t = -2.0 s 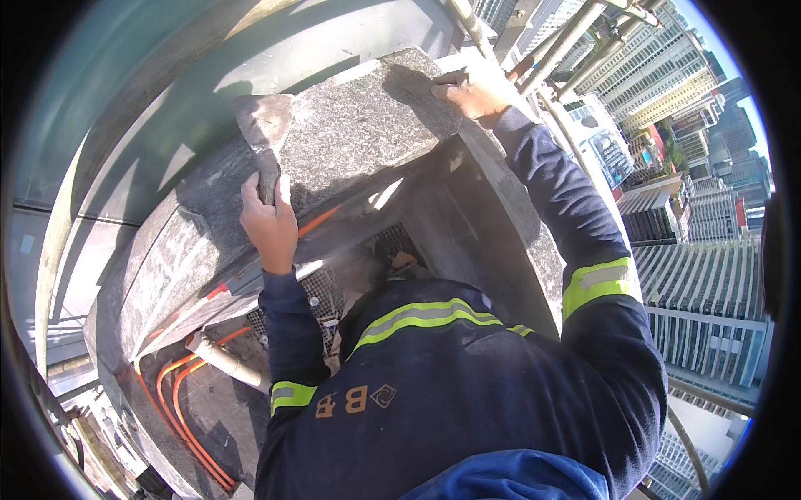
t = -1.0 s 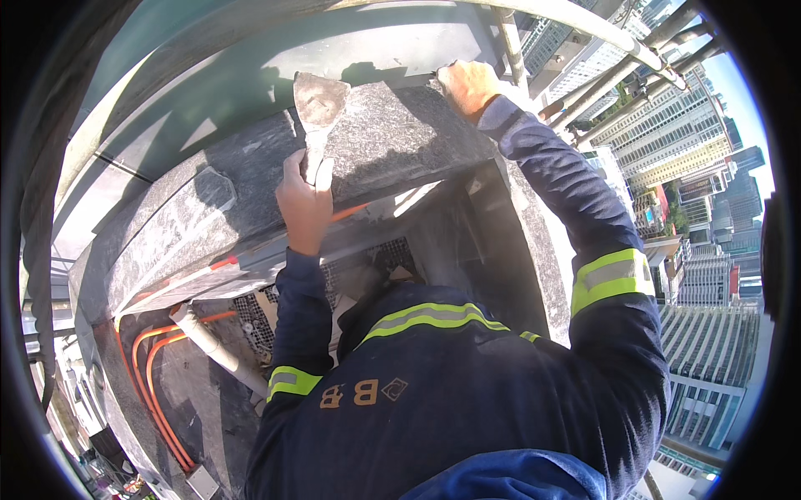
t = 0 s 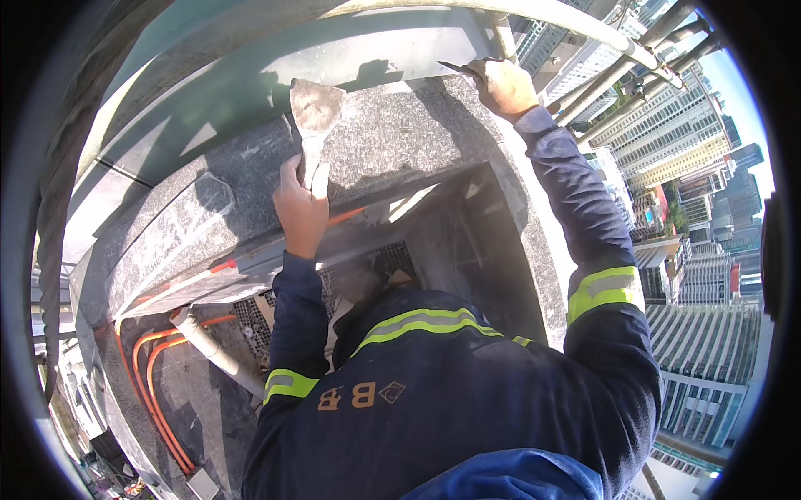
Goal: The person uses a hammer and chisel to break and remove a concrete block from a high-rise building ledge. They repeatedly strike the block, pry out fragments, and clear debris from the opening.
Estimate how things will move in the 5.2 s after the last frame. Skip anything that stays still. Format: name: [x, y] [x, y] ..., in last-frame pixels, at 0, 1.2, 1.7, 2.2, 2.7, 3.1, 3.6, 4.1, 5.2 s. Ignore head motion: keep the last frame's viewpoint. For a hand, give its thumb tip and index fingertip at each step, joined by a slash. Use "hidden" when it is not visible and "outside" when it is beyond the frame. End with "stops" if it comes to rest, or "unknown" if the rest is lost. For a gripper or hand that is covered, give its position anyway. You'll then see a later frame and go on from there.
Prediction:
narrow putty knife: [468, 71] [436, 58] [473, 64] [463, 72] [468, 83] [473, 91] [488, 75] [466, 85] [465, 106]
right hand: [477, 78]/[477, 77] [446, 58]/[439, 46] [477, 67]/[474, 57] [466, 76]/[467, 69] [465, 88]/[462, 77] [477, 91]/[476, 81] [501, 68]/[499, 75] [475, 89]/[474, 87] [489, 112]/[481, 107]

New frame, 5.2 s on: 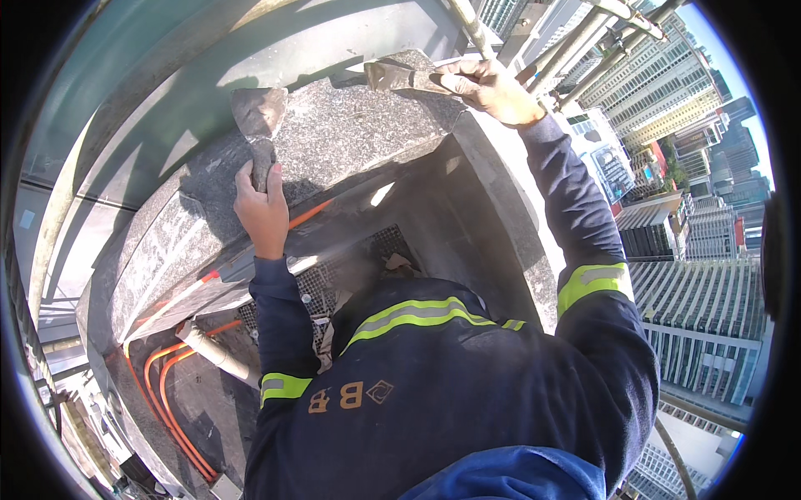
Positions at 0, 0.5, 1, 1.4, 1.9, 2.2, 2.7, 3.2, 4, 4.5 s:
wide-blade metal scraper: [260, 136] [394, 176] [494, 236] [482, 232] [448, 212] [403, 176] [392, 150] [410, 193] [243, 129] [242, 130]
narrow putty knife: [417, 80] [522, 150] [526, 213] [546, 214] [471, 222] [421, 201] [478, 196] [510, 164] [492, 107] [485, 99]
left hand: [275, 164]/[257, 163] [382, 219]/[390, 212] [467, 271]/[475, 263] [457, 265]/[466, 256] [426, 237]/[439, 240] [381, 210]/[392, 215] [383, 195]/[373, 167] [393, 231]/[387, 200] [266, 150]/[252, 146] [266, 151]/[249, 149]
right hand: [443, 82]/[436, 78] [542, 178]/[522, 173] [522, 260]/[523, 233] [545, 249]/[537, 224] [466, 260]/[477, 226] [426, 231]/[435, 196] [488, 226]/[460, 218] [528, 198]/[510, 180] [505, 112]/[493, 101] [496, 105]/[490, 93]

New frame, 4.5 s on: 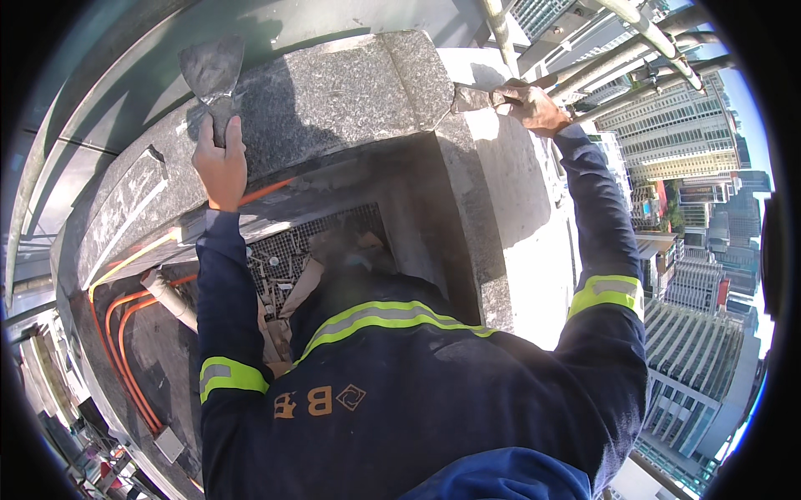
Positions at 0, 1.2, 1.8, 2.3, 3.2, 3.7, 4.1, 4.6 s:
wide-blade metal scraper: [217, 92] [221, 89] [222, 89] [228, 86] [308, 119] [402, 165] [282, 92] [265, 85]
narrow putty knife: [489, 99] [487, 98] [489, 103] [493, 118] [524, 117] [416, 232] [498, 131] [470, 141]
left hand: [235, 118]/[222, 112] [240, 117]/[220, 111] [241, 117]/[224, 112] [244, 119]/[232, 112] [306, 171]/[305, 154] [373, 201]/[391, 191] [280, 133]/[287, 116] [269, 126]/[274, 112]
right hand: [500, 108]/[497, 93] [506, 107]/[491, 93] [509, 121]/[503, 103] [502, 132]/[502, 122] [535, 137]/[511, 151] [414, 260]/[412, 248] [511, 139]/[498, 143] [484, 166]/[482, 149]

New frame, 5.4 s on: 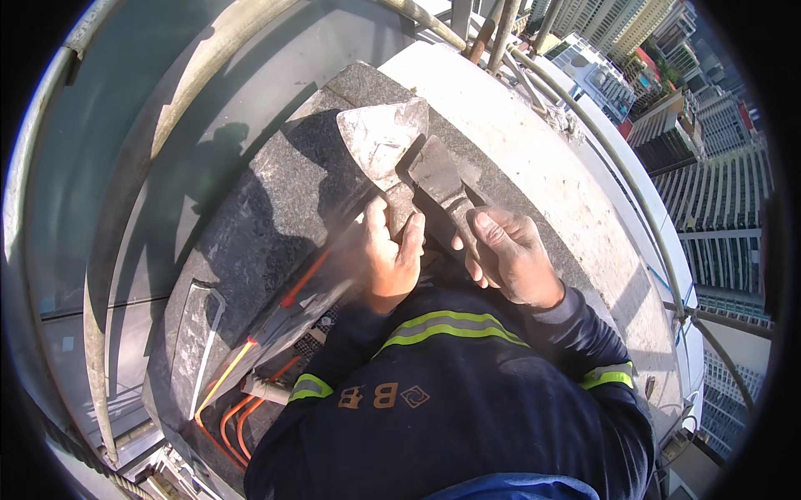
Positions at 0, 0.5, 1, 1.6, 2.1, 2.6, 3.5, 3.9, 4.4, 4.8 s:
wide-blade metal scraper: [389, 169] [400, 164] [400, 177] [424, 195] [417, 239] [412, 257] [455, 249] [418, 236] [378, 225] [381, 218]
narrow putty knife: [454, 200] [413, 227] [404, 219] [405, 223] [489, 210] [482, 221] [483, 193] [493, 175] [485, 196] [451, 222]
left hand: [414, 216]/[404, 201] [417, 235]/[401, 212] [408, 251]/[391, 226] [418, 258]/[412, 240] [394, 280]/[397, 275] [378, 294]/[382, 294] [411, 261]/[438, 275] [389, 264]/[420, 271] [362, 259]/[376, 252] [380, 261]/[373, 241]
right hand: [482, 211]/[460, 244] [441, 246]/[428, 266] [428, 227]/[421, 262] [428, 235]/[424, 259] [518, 237]/[498, 195] [507, 243]/[488, 217] [474, 254]/[479, 213] [509, 211]/[478, 215] [505, 229]/[473, 239] [464, 250]/[454, 256]

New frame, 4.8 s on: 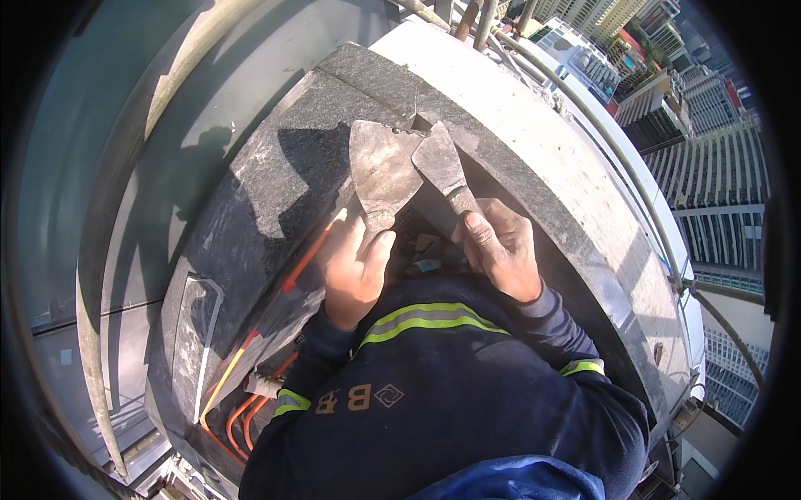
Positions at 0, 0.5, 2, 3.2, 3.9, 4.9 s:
wide-blade metal scraper: [382, 190] [369, 179] [325, 179] [244, 192] stops
narrow putty knife: [454, 187] [448, 196] [485, 111] [426, 78] [390, 105] hidden
left hand: [384, 234]/[375, 213] [390, 223]/[382, 204] [356, 219]/[341, 201] [277, 214]/[265, 197] [273, 215]/[267, 197] [270, 216]/[260, 196]
right hand: [470, 213]/[459, 223] [467, 222]/[459, 229] [499, 140]/[493, 130] [419, 41]/[409, 25] [325, 132]/[333, 129] [340, 109]/[347, 108]

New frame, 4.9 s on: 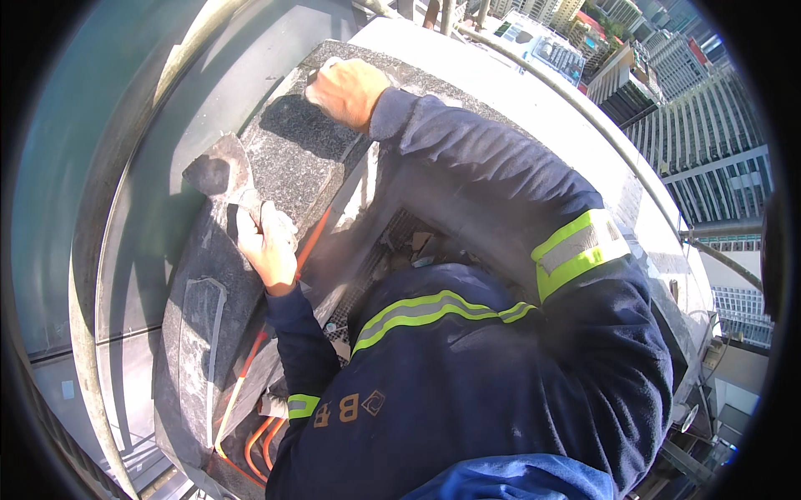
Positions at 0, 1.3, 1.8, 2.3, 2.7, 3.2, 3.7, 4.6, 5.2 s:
wide-blade metal scraper: [234, 187] [233, 193] [226, 203] [225, 208] [227, 203] [226, 203] [229, 202] [233, 200] [236, 199]
narrow putty knife: hidden [434, 51] [417, 68] [402, 70] [361, 33] [346, 40] [345, 40] [329, 18] [324, 26]
left hand: [267, 207]/[255, 190] [267, 210]/[253, 193] [254, 214]/[256, 216] [253, 213]/[258, 220] [257, 210]/[260, 215] [259, 209]/[262, 216] [261, 208]/[265, 215] [262, 208]/[264, 209] [265, 208]/[262, 206]
right hand: [325, 96]/[332, 95] [464, 29]/[459, 34] [443, 42]/[438, 49] [432, 39]/[426, 44] [376, 15]/[376, 18] [364, 19]/[363, 21] [360, 20]/[359, 24] outside [320, 3]/[326, 7]

